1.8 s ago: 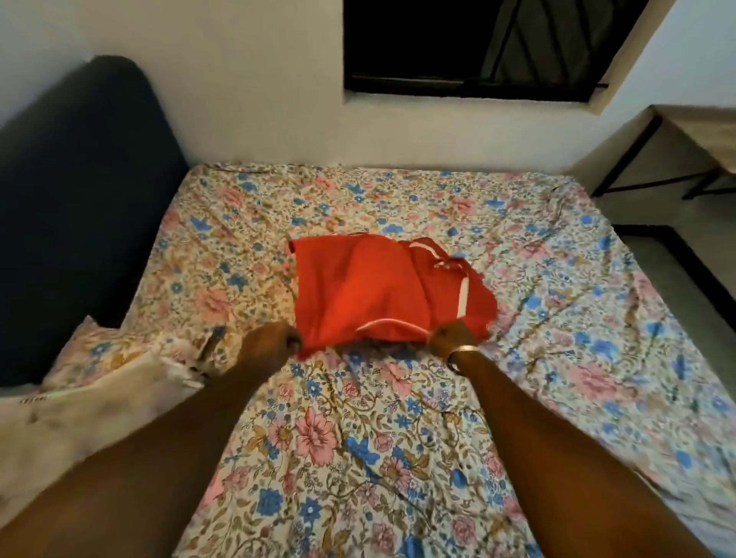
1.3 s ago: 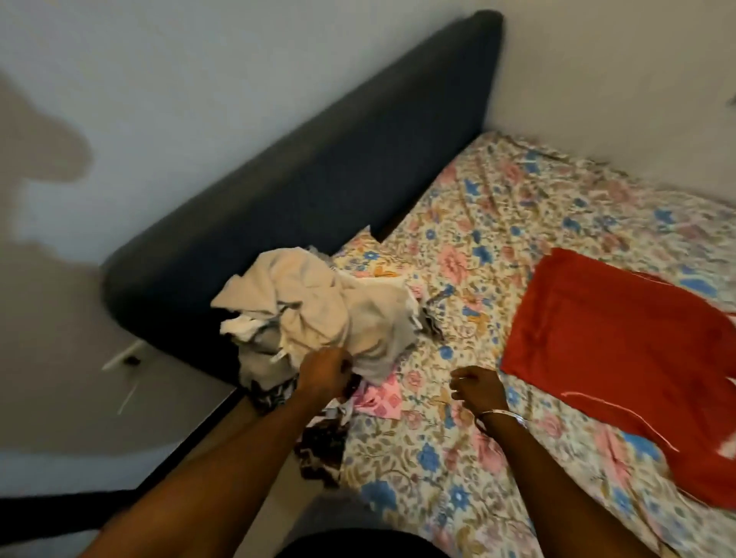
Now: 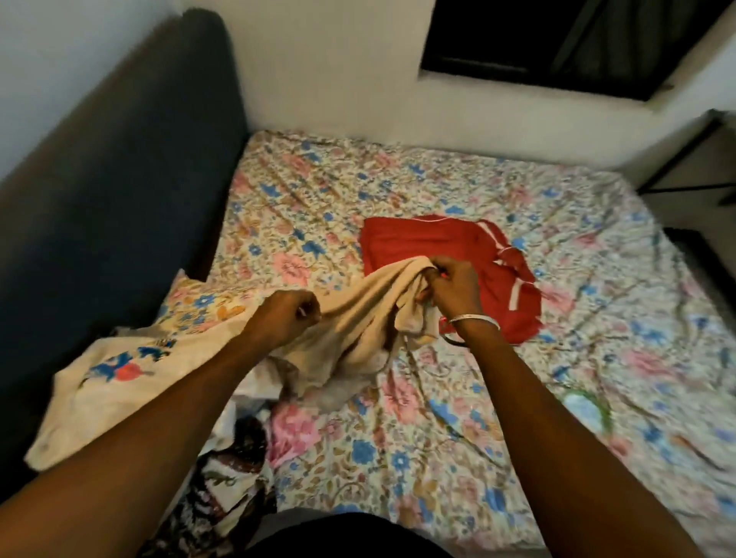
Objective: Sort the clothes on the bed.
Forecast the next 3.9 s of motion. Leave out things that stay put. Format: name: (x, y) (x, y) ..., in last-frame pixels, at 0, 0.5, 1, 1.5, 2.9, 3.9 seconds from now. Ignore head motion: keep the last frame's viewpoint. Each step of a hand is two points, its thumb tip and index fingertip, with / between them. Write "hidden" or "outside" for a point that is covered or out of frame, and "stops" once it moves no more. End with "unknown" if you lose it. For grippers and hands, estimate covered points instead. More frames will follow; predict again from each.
beige garment: (357, 328) (530, 232) (458, 250) (396, 279) stops
white printed T-shirt: (138, 385) (138, 385) (138, 385) (164, 388) (294, 350) (471, 228)
left hand: (319, 321)/(319, 309) (471, 198)/(477, 212) (427, 283)/(423, 280) (163, 466)/(168, 462) (279, 331)/(285, 309) (427, 109)/(439, 110)
right hand: (421, 270)/(410, 269) (608, 153)/(591, 152) (495, 266)/(488, 258) (269, 414)/(259, 411) (366, 296)/(360, 308) (596, 125)/(587, 116)

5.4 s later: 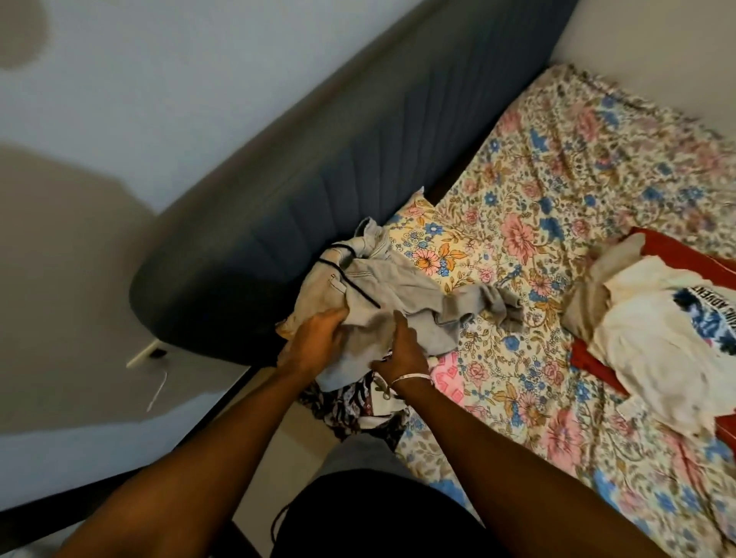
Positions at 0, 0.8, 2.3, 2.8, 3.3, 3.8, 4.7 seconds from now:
grey drawstring shorts: (379, 301) (540, 329) (721, 362) stops
pink patterned garment: (449, 377) (449, 377) (387, 339) (398, 346) (522, 372) outside (711, 391)
black and white leaf-print garment: (339, 405) (339, 405) (339, 405) (339, 405) (339, 405) (339, 405) (494, 410)
left hand: (339, 333)/(350, 322) (549, 375)/(543, 319) (403, 406)/(399, 384) (404, 359)/(425, 333) (603, 380)/(600, 353) outside (462, 454)/(441, 437)
right hand: (367, 365)/(391, 314) outside/(719, 338) (429, 413)/(444, 399) (420, 376)/(416, 366) (697, 375)/(691, 356) outside (493, 482)/(498, 473)

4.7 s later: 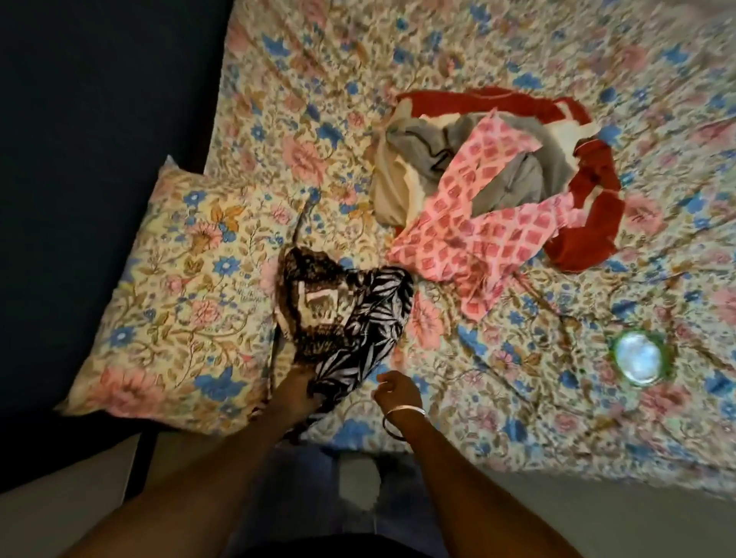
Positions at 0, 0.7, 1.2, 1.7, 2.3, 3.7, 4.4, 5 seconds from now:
black and white leaf-print garment: (362, 328) (362, 321) (560, 289) (729, 296) (500, 307) (466, 208) stops
elephant-print shorts: (313, 305) (313, 305) (313, 305) (313, 305) (313, 305) (326, 330) (337, 382) (436, 326)
left hand: (330, 396)/(317, 387) (336, 355)/(342, 347) (412, 328)/(404, 329) (561, 322)/(556, 316) (456, 306)/(466, 283) (302, 380)/(305, 371) (331, 359)/(332, 373) (436, 316)/(423, 309)
right hand: (373, 398)/(377, 386) (365, 326)/(360, 327) outside outside (635, 285)/(631, 273) (313, 371)/(324, 354) (345, 364)/(343, 373) (544, 319)/(529, 325)

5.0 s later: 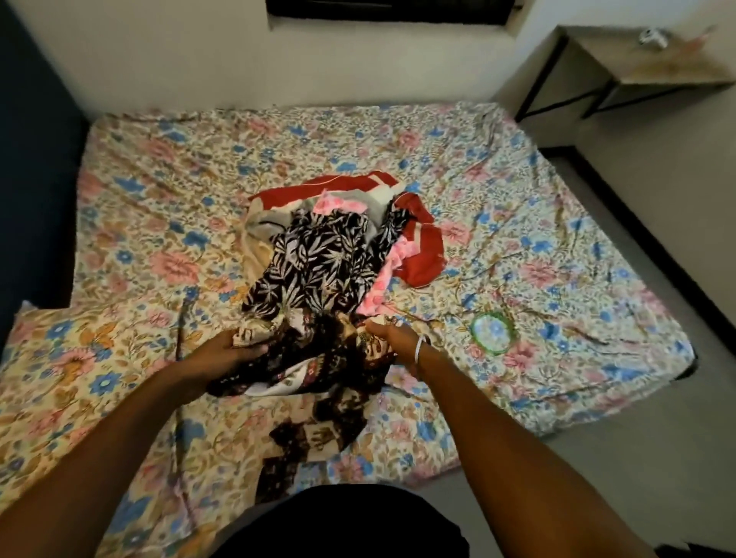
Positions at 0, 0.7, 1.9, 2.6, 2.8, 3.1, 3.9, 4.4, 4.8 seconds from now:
elephant-print shorts: (316, 368) (366, 220) (367, 256) stops
round container with green-rimmed lid: (492, 333) (492, 333) (492, 333) (492, 333) (492, 333) (490, 330) (521, 305) (641, 257) outside
left hand: (272, 346)/(267, 347) (370, 280)/(354, 246) (477, 382)/(475, 372) (473, 350)/(477, 346) (495, 344)/(490, 336) (490, 337)/(469, 330) (538, 307)/(530, 300) (640, 261)/(632, 253) outside/(734, 239)
right hand: (360, 322)/(371, 335) (386, 264)/(396, 261) (493, 376)/(487, 371) (498, 357)/(495, 353) (525, 339)/(520, 338) (512, 337)/(512, 333) (555, 300)/(551, 295) (686, 262)/(687, 260) outside

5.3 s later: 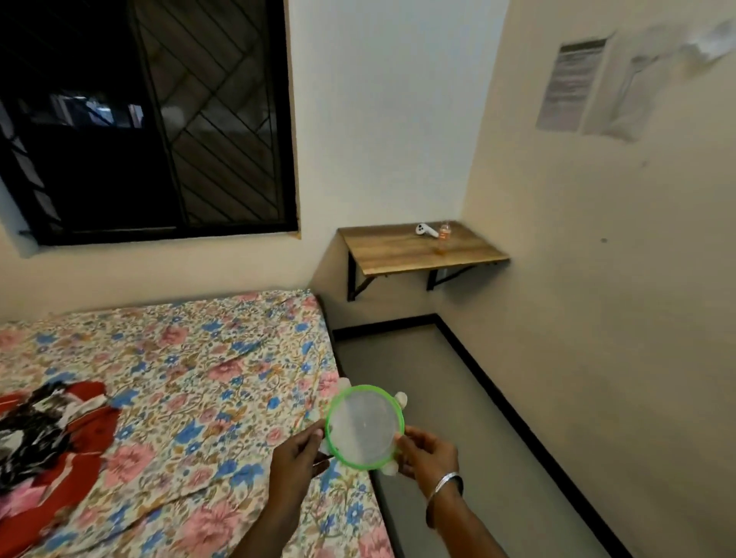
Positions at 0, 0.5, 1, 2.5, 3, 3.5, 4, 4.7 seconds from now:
round container with green-rimmed lid: (366, 427) (400, 350) (426, 316) (374, 248) hidden hidden hidden hidden
left hand: (318, 433)/(321, 422) (371, 368)/(366, 359) (410, 331)/(401, 328) (354, 272)/(343, 264) (344, 355)/(325, 364) outside outside unknown
right hand: (398, 441)/(400, 438) (425, 354)/(426, 351) (446, 319)/(447, 317) (356, 263)/(351, 257) (320, 335)/(294, 326) (333, 514)/(298, 504) outside outside

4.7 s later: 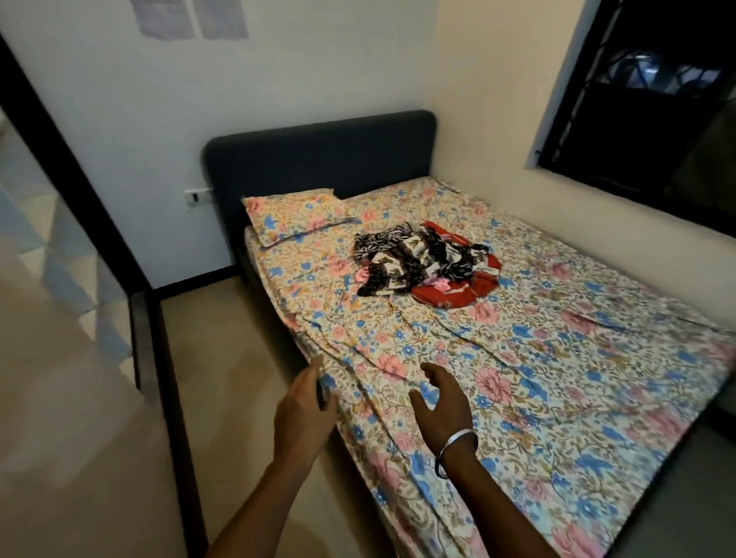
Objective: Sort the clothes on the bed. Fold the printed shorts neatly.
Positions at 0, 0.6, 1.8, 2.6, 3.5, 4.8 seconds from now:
elephant-print shorts: (416, 262) (416, 262) (416, 262) (416, 262) (409, 287) (370, 313)
left hand: (337, 390)/(318, 355) (328, 312)/(315, 289) (381, 287)/(382, 277) (381, 280)/(383, 271) (343, 331)/(338, 324) (350, 305)/(348, 301)
right hand: (413, 390)/(422, 365) (395, 312)/(396, 301) (389, 292)/(397, 278) (389, 288)/(395, 274) (390, 299)/(386, 299) (377, 313)/(363, 296)

